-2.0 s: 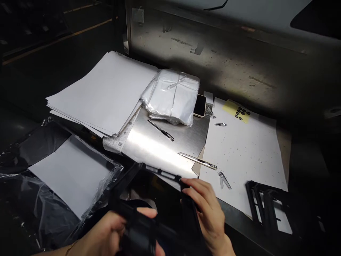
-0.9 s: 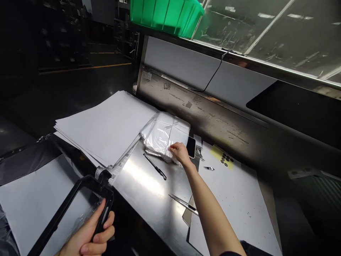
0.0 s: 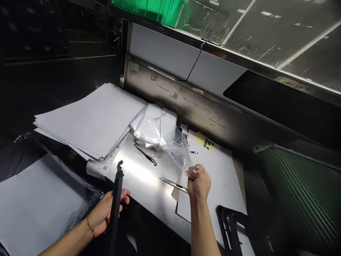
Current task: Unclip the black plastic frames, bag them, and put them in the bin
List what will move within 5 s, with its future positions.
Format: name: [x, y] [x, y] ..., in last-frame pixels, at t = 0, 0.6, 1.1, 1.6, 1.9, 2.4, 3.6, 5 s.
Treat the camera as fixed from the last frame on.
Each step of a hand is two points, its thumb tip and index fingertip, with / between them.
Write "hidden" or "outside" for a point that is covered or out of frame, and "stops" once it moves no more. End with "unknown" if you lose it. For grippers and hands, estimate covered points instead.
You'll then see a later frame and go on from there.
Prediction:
black plastic frame: [113, 212] [129, 216] [105, 250] outside outside outside [36, 192] hidden
black plastic frame: [237, 231] [237, 231] [237, 231] [237, 231] [237, 231] hidden hidden [259, 238]
clear plastic bag: [178, 151] [156, 198] [129, 185] [117, 209] [115, 241] [68, 250] [35, 191] hidden
left hand: [126, 188]/[130, 194] [132, 194]/[132, 198] [98, 215]/[101, 193] [85, 230]/[88, 222] [76, 228]/[80, 241] [45, 252]/outside [27, 203]/[32, 200] unknown
right hand: [199, 164]/[196, 173] [173, 204]/[171, 212] [136, 182]/[131, 191] outside outside [101, 227]/[92, 229] [74, 182]/[72, 186] [246, 243]/[243, 236]

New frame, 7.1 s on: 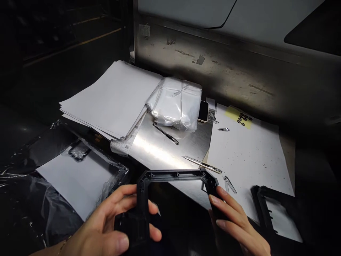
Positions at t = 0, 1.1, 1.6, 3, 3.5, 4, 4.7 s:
black plastic frame: [176, 217] [146, 157] [92, 174] [166, 150] [162, 141] [166, 191] [163, 216]
clear plastic bag: hidden hidden hidden [198, 124] [225, 141] [185, 162] [173, 187]
left hand: [131, 233]/[142, 188] [128, 165]/[132, 161] [122, 161]/[126, 167] [173, 139]/[175, 141] [162, 132]/[162, 132] [160, 168]/[153, 148] [146, 190]/[147, 181]
right hand: [214, 217]/[215, 222] [152, 169]/[151, 171] [186, 112]/[188, 111] [187, 133]/[188, 137] [242, 144]/[241, 147] [190, 148]/[190, 156] [198, 207]/[189, 199]

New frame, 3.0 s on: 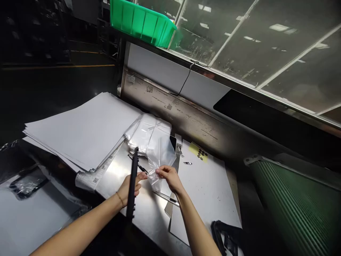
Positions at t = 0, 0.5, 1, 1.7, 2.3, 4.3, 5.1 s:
black plastic frame: [132, 186] [128, 172] [124, 227] outside outside hidden hidden
black plastic frame: [228, 239] [228, 239] [228, 239] [228, 239] [228, 239] [228, 239] [230, 251]
clear plastic bag: [161, 162] [167, 177] [143, 191] [135, 210] outside hidden hidden
left hand: [142, 173]/[144, 175] [134, 164]/[135, 164] [125, 207]/[123, 182] [105, 238]/[109, 224] [93, 238]/outside unknown
right hand: [156, 168]/[156, 172] [192, 182]/[192, 184] [155, 183]/[155, 192] [159, 255]/[151, 245] outside [90, 221]/[91, 219] outside

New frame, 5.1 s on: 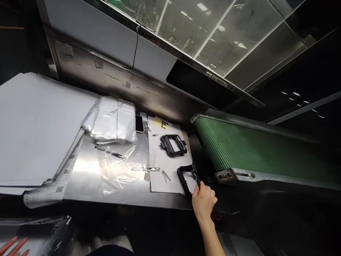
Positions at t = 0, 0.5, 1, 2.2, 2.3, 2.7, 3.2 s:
black plastic frame: [189, 181] [129, 215] [116, 234] [93, 227] [93, 231] [75, 226] outside
clear plastic bag: [120, 169] [120, 169] [120, 169] [109, 185] [117, 196] [63, 224] [42, 242]
right hand: [196, 186]/[197, 182] outside/[137, 248] outside [93, 209]/[93, 216] [87, 221]/[87, 228] [75, 216]/[80, 215] [24, 223]/[38, 227]

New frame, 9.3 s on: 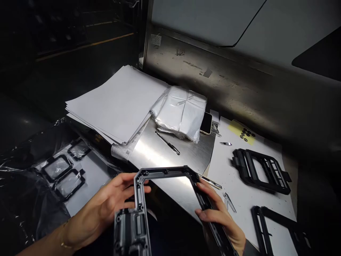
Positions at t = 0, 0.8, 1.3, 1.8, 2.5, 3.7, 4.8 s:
black plastic frame: [170, 213] [137, 192] [125, 184] [126, 198] [130, 223] [114, 248] [109, 237]
clear plastic bag: hidden hidden hidden [192, 133] [154, 180] [138, 196] [113, 210]
right hand: [198, 208]/[200, 216] [184, 122]/[185, 121] [183, 122]/[183, 120] [197, 141]/[193, 149] [150, 206]/[154, 202] [146, 225]/[147, 229] [132, 236]/[127, 222]

